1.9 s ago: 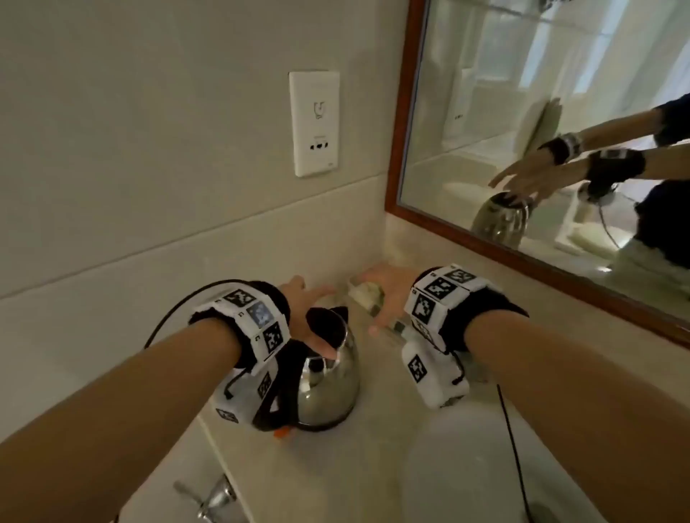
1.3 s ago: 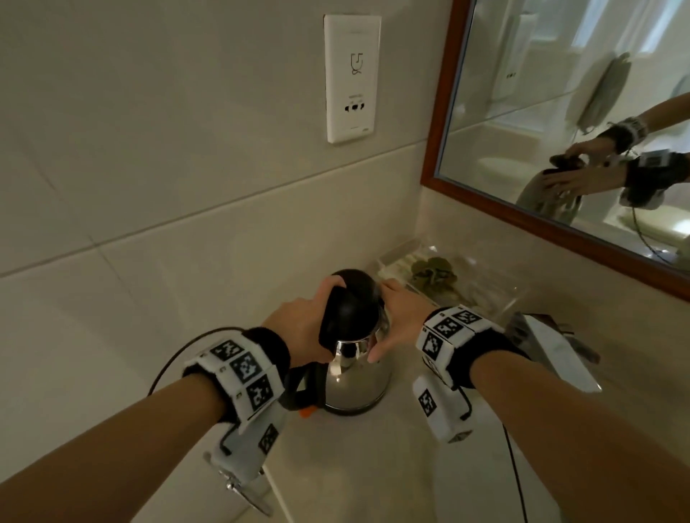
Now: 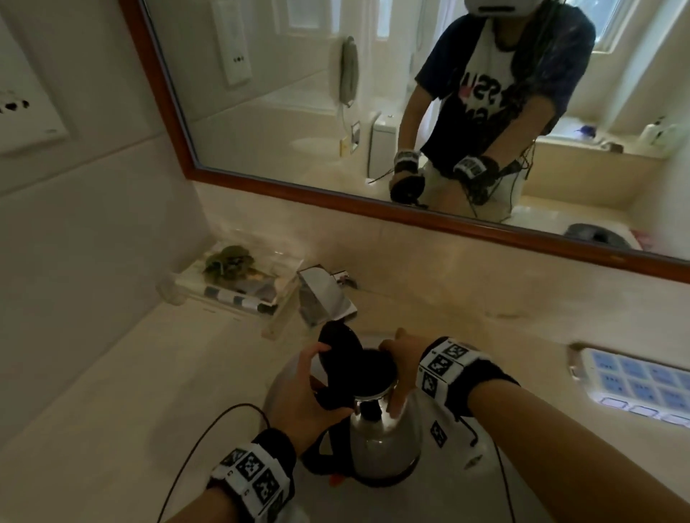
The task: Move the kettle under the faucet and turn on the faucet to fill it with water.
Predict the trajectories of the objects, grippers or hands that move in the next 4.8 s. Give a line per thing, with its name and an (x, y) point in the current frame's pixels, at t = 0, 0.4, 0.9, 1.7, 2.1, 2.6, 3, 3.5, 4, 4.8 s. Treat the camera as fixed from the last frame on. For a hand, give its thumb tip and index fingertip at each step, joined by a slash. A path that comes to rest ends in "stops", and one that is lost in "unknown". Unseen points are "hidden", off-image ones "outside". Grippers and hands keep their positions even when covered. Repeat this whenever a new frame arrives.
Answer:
steel electric kettle with black lid and handle: (374, 415) (368, 378) (368, 375) (366, 383) stops
left hand: (358, 405)/(336, 347) (348, 381)/(319, 335) (346, 384)/(325, 339) (342, 382)/(317, 331) stops
right hand: (391, 408)/(386, 369) (373, 361)/(368, 310) (387, 316)/(359, 285) (377, 383)/(360, 330) (378, 387)/(362, 335) (381, 384)/(368, 346) (384, 387)/(371, 342) (382, 373)/(374, 343) (380, 373)/(372, 340) (379, 365)/(374, 340)

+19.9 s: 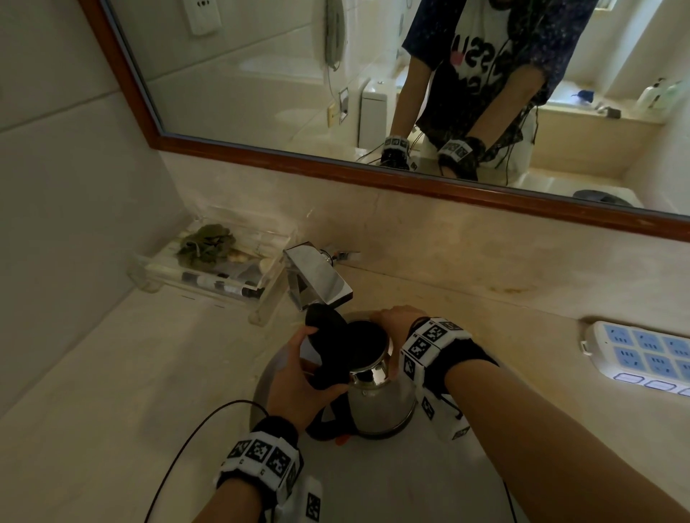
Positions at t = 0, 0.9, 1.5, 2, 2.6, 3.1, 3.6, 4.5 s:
right hand: (381, 342)/(379, 326) (384, 345)/(379, 324) (384, 346)/(379, 325) (382, 346)/(377, 324) (381, 351)/(376, 326) (384, 353)/(376, 327) (385, 372)/(372, 332) (377, 279)/(371, 242)

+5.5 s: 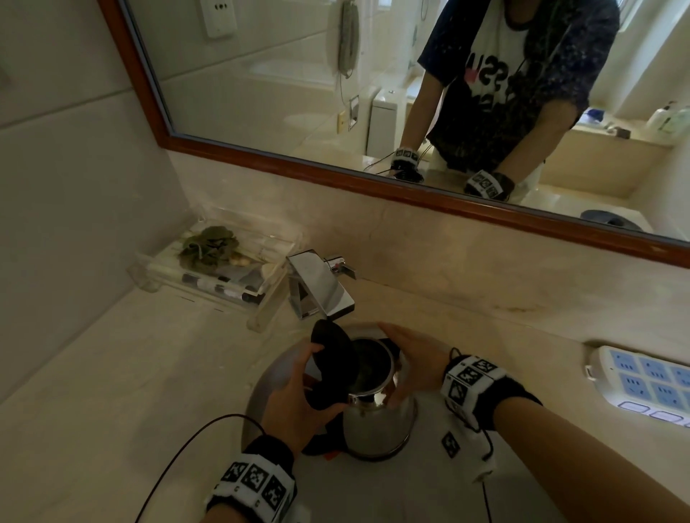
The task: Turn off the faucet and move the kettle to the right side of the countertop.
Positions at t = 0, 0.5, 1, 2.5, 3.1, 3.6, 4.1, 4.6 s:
steel electric kettle with black lid and handle: (370, 399) (376, 406) (372, 408) outside outside outside outside outside
left hand: (348, 401)/(323, 340) (367, 410)/(385, 346) (364, 406)/(381, 350) unknown
right hand: (385, 402)/(380, 321) (393, 416)/(394, 350) (389, 420)/(390, 357) unknown

